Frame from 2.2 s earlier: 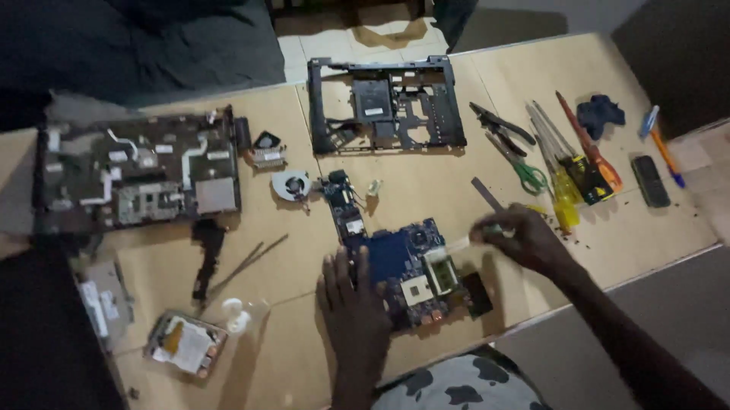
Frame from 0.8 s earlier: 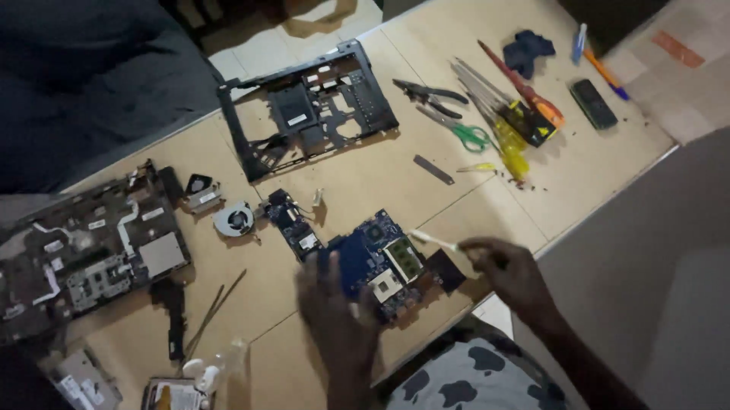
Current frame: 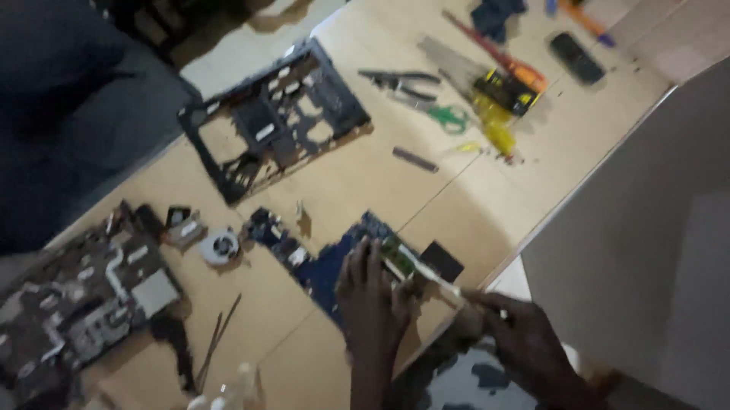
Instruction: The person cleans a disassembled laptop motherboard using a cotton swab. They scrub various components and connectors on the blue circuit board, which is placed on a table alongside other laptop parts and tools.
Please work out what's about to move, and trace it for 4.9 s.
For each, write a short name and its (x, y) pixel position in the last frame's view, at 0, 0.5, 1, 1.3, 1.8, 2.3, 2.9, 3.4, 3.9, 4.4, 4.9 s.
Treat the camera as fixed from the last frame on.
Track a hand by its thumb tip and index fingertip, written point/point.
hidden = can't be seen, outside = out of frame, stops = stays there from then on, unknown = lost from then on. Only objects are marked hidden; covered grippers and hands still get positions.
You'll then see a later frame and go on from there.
white and green toothbrush: (452, 290) (448, 280) (450, 276) (437, 236) (467, 284) (486, 279) (452, 242) (417, 275) (436, 274) (428, 277) (422, 271)
left hand: (399, 284)/(378, 243) (400, 288)/(379, 242) (405, 287)/(382, 243) (404, 290)/(380, 243) (397, 292)/(380, 243) (395, 279)/(378, 243) (393, 300)/(377, 246) (380, 292)/(371, 244) (380, 288)/(371, 243) (375, 281)/(371, 245) (370, 274)/(370, 241)
right hand: (476, 302)/(458, 294) (463, 297)/(450, 282) (466, 301)/(452, 278) (452, 243)/(440, 231) (488, 291)/(473, 284) (521, 279)/(502, 277) (463, 235)/(454, 232) (437, 262)/(424, 263) (445, 264)/(436, 265) (438, 276)/(432, 270) (432, 269)/(417, 268)

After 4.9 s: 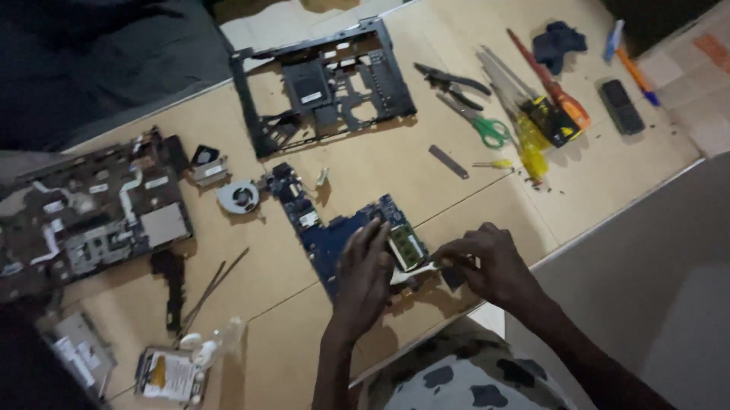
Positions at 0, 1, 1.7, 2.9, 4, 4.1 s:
white and green toothbrush: (431, 265) (437, 254) (401, 260) (381, 302) (374, 252) (383, 261)
left hand: (384, 255)/(388, 225) (361, 285)/(348, 250) (373, 312)/(350, 278) (370, 336)/(335, 269) (366, 333)/(325, 277) (359, 337)/(314, 286)
right hand: (441, 266)/(428, 261) (445, 248)/(440, 248) (410, 270)/(403, 262) (397, 288)/(381, 286) (384, 249)/(381, 244) (387, 259)/(383, 252)

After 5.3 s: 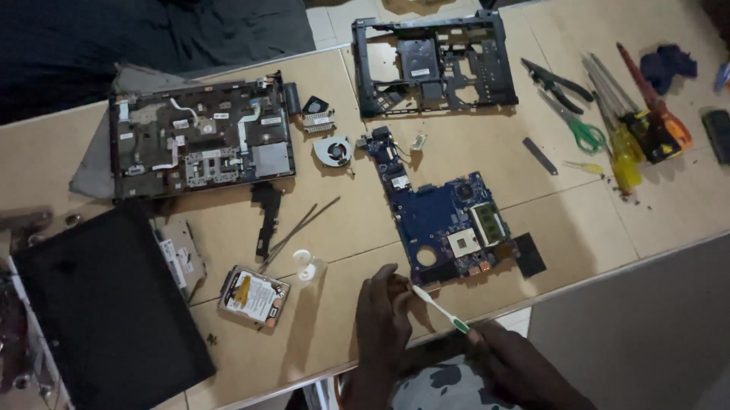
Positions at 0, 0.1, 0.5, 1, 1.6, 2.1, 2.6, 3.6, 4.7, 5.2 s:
white and green toothbrush: (452, 319) (448, 313) (428, 319) (428, 331) (490, 266) (466, 271) (481, 271) (486, 279) (527, 277) (570, 201)
left hand: (401, 294)/(394, 265) (398, 296)/(395, 268) (402, 294)/(397, 278) (398, 295)/(398, 281) (425, 295)/(417, 277) (423, 295)/(416, 278) (423, 295)/(417, 275) (418, 297)/(419, 273) (411, 299)/(417, 274) (419, 294)/(417, 278)
right hand: (467, 329)/(465, 348) (460, 320)/(448, 353) (446, 325)/(418, 335) (444, 368)/(431, 357) (515, 268)/(502, 261) (490, 262)/(477, 255) (506, 262)/(486, 259) (512, 281)/(498, 271) (549, 274)/(541, 267) (592, 226)/(591, 215)

